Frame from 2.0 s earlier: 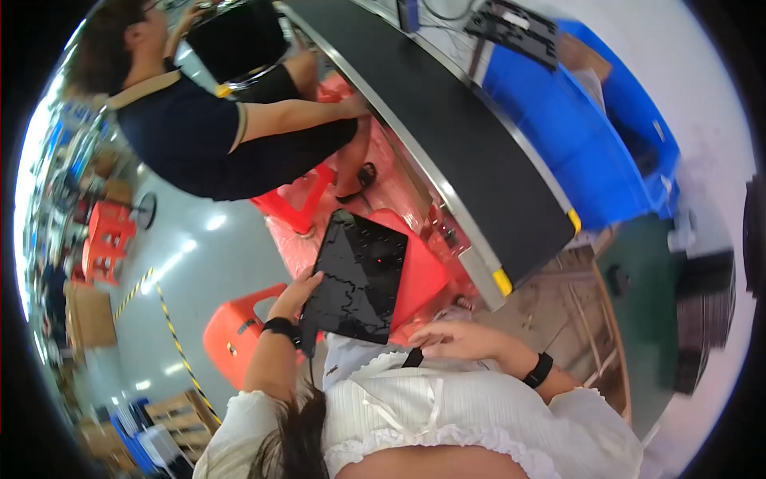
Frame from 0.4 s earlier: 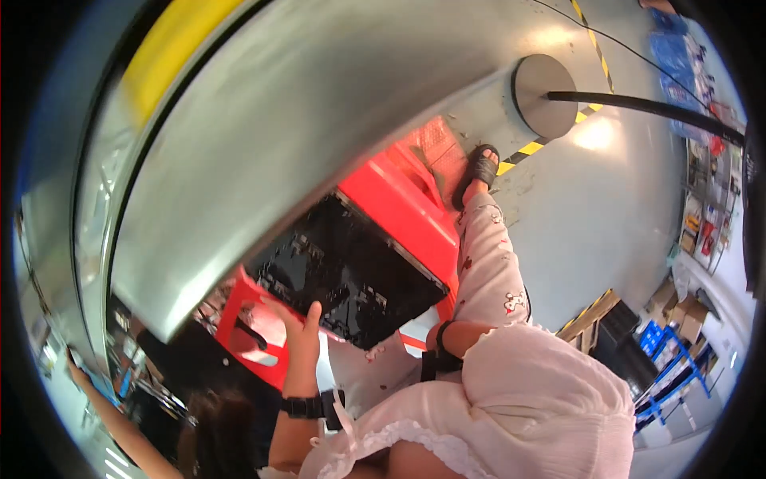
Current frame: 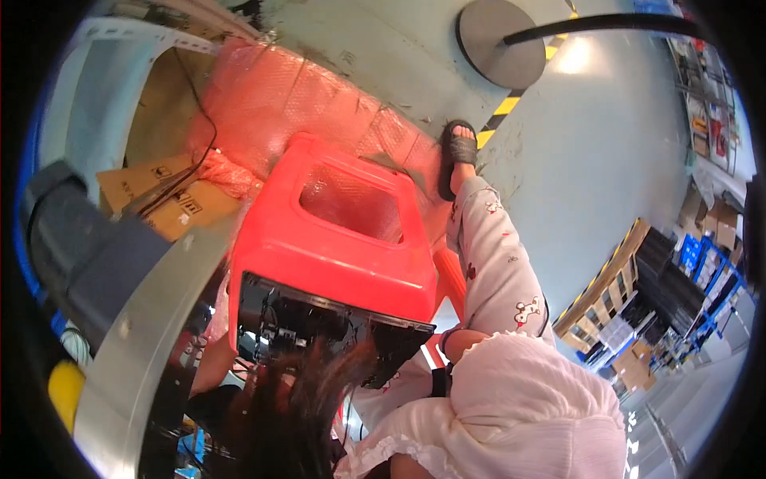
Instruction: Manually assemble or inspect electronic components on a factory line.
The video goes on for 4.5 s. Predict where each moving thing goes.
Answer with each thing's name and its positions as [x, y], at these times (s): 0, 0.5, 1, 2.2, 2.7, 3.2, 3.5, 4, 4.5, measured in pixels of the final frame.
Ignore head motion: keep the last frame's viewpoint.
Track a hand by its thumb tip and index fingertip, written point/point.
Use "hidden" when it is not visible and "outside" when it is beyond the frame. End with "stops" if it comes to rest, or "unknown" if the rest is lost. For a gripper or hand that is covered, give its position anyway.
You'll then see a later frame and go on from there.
black plastic tray: [329, 335] [319, 333] [325, 322] [315, 299] [327, 324] [328, 313] [324, 372] stops
flat black battery: hidden hidden hidden hidden hidden hidden hidden outside [296, 312]
flat black battery: hidden hidden hidden hidden hidden hidden hidden [77, 410] outside
left hand: [227, 369]/[214, 355] [291, 388]/[295, 365] [308, 352]/[273, 354] [313, 329]/[274, 336] [311, 341]/[266, 342] [323, 334]/[283, 332] outside/[186, 478] [75, 383]/[75, 385] outside
right hand: [446, 197]/[445, 203] [443, 189]/[442, 194] [425, 267]/[426, 263] [697, 299]/[702, 280] [622, 302]/[629, 254] unknown

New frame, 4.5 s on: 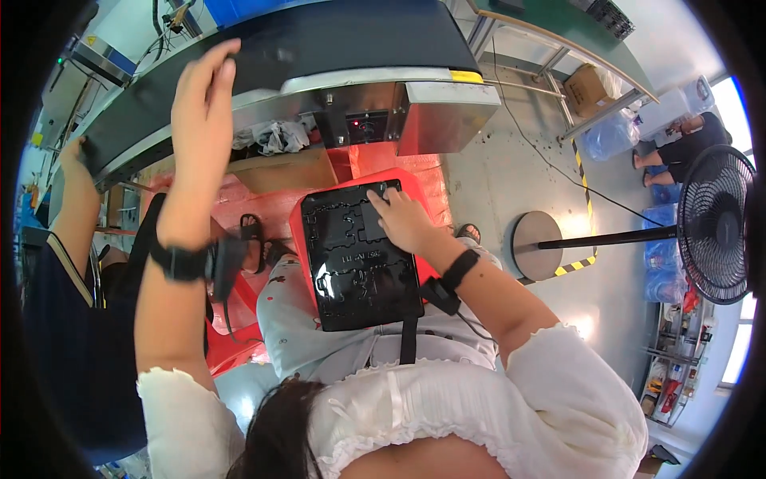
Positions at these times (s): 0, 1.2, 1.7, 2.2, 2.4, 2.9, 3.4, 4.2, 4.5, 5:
black plastic tray: hidden hidden hidden hidden [129, 204] [129, 204] [129, 204] [129, 204] [129, 204] [187, 124]
flat black battery: [254, 66] [328, 228] stops
flat black battery: hidden hidden [74, 103] [74, 103] [74, 103] [265, 19] [302, 87] [389, 278] [391, 278] [396, 309]
flat black battery: hidden hidden hidden [43, 166] [43, 166] [142, 81] [188, 56] [333, 307] [346, 302] [347, 322]
left hand: [227, 72]/[232, 53] [338, 294]/[320, 260] [339, 296]/[322, 258] [282, 236]/[273, 202] [164, 101]/[181, 92] [166, 80]/[140, 89] [201, 60]/[189, 58] [324, 282]/[329, 272] [342, 287]/[343, 265] [183, 125]/[212, 135]
right hand: [379, 227]/[372, 201] [422, 280]/[411, 244] [415, 268]/[405, 234] [415, 201]/[402, 167] outside [285, 19]/[309, 14] [344, 79]/[352, 69] [412, 288]/[392, 284] [416, 292]/[399, 283] outside

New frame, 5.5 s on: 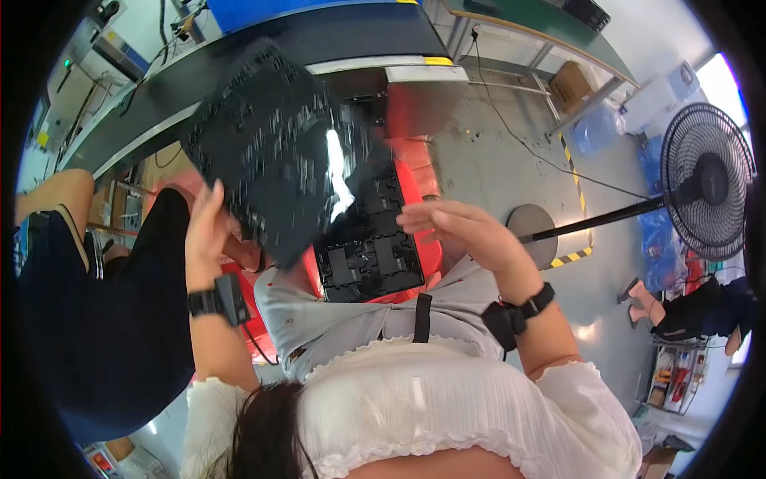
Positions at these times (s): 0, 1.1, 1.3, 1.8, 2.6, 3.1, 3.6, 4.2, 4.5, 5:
black plastic tray: [285, 150] [355, 240] [357, 238] stops
flat black battery: hidden [219, 32] [219, 32] [219, 32] [324, 12] [400, 220] [363, 203] stops
flat black battery: hidden hidden hidden [141, 86] [222, 44] [245, 31] [323, 217] stops
flat black battery: hidden hidden hidden hidden [143, 90] [143, 90] [143, 90] [143, 90] [143, 90] [377, 17]
left hand: [219, 184]/[230, 166] [317, 268]/[306, 276] [309, 265]/[303, 274] [244, 178]/[254, 180] [219, 57]/[205, 56] [226, 36]/[217, 34] [314, 202]/[318, 196] [334, 235]/[323, 213] [352, 229]/[339, 201] [374, 242]/[370, 217]
right hand: [441, 222]/[411, 219] [388, 253]/[403, 240] [390, 246]/[405, 235] outside/[413, 17] [347, 25]/[355, 21] [393, 231]/[387, 221] [372, 200]/[355, 186] [392, 230]/[375, 216] [383, 194]/[352, 181] [364, 19]/[383, 18]

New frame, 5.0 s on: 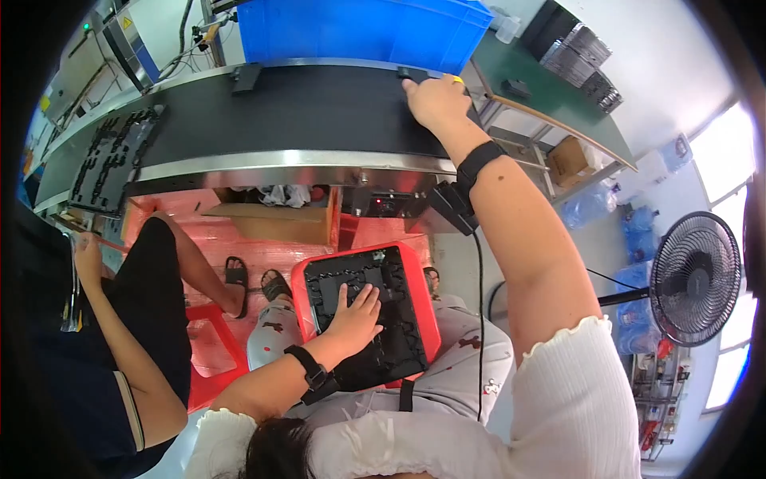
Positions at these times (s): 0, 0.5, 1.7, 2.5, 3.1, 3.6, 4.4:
black plastic tray: [116, 159] [116, 159] [116, 159] [403, 158] [362, 324] [363, 310] [374, 319]
flat black battery: [413, 77] [445, 122] [389, 339] [392, 337] hidden hidden hidden
flat black battery: [247, 79] [319, 66] [339, 345] [348, 347] hidden hidden hidden
left hand: [382, 324]/[380, 298] [326, 69]/[292, 59] [342, 337]/[347, 324] [352, 346]/[341, 326] [319, 322]/[303, 314] [324, 307]/[303, 311] [284, 65]/[260, 80]
right hand: [415, 90]/[432, 91] [477, 128]/[473, 124] [396, 358]/[396, 344] [435, 202]/[432, 181] [381, 346]/[382, 324] [395, 282]/[411, 276] [407, 52]/[420, 70]

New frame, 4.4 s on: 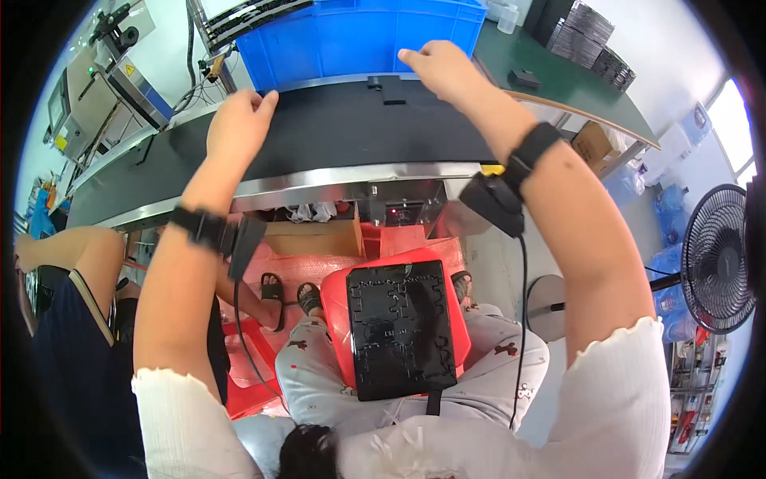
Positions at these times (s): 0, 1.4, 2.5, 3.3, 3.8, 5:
flat black battery: [261, 98] [366, 299] [363, 294] stops
flat black battery: [142, 151] [142, 151] [142, 151] [476, 78] [423, 334] [412, 343]
flat black battery: hidden [148, 157] [148, 157] [307, 96] [344, 158] [367, 349]
left hand: [280, 94]/[262, 111] [365, 296]/[363, 283] [318, 182]/[320, 175] [320, 102]/[295, 99] [349, 178]/[331, 165] [375, 364]/[366, 331]
right hand: [391, 63]/[410, 77] [467, 334]/[456, 310] [687, 227]/[665, 244] [468, 83]/[474, 83] [433, 334]/[424, 319] [425, 225]/[409, 182]

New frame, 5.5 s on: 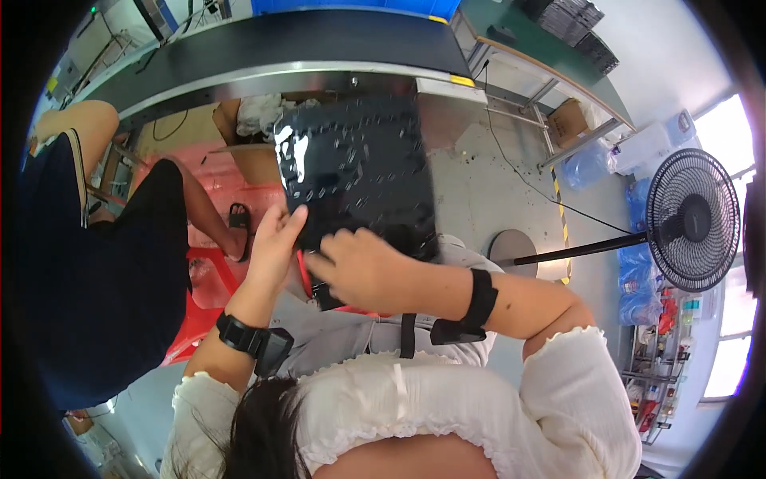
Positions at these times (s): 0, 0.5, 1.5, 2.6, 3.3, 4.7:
black plastic tray: [357, 186] [362, 229] [358, 239] stops
flat black battery: [144, 61] [144, 61] [144, 61] [394, 16] [377, 142] [378, 209]
flat black battery: hidden hidden [165, 56] [262, 7] [284, 36] [330, 209]
left hand: [302, 207]/[306, 204] [318, 219]/[305, 223] [484, 270]/[468, 289] [280, 13]/[246, 24] [275, 38]/[265, 36] [335, 225]/[333, 205]
right hand: [336, 287]/[322, 263] [396, 237]/[409, 236] [483, 145]/[477, 147] [388, 20]/[408, 24] [394, 133]/[387, 123] [367, 28]/[364, 35]

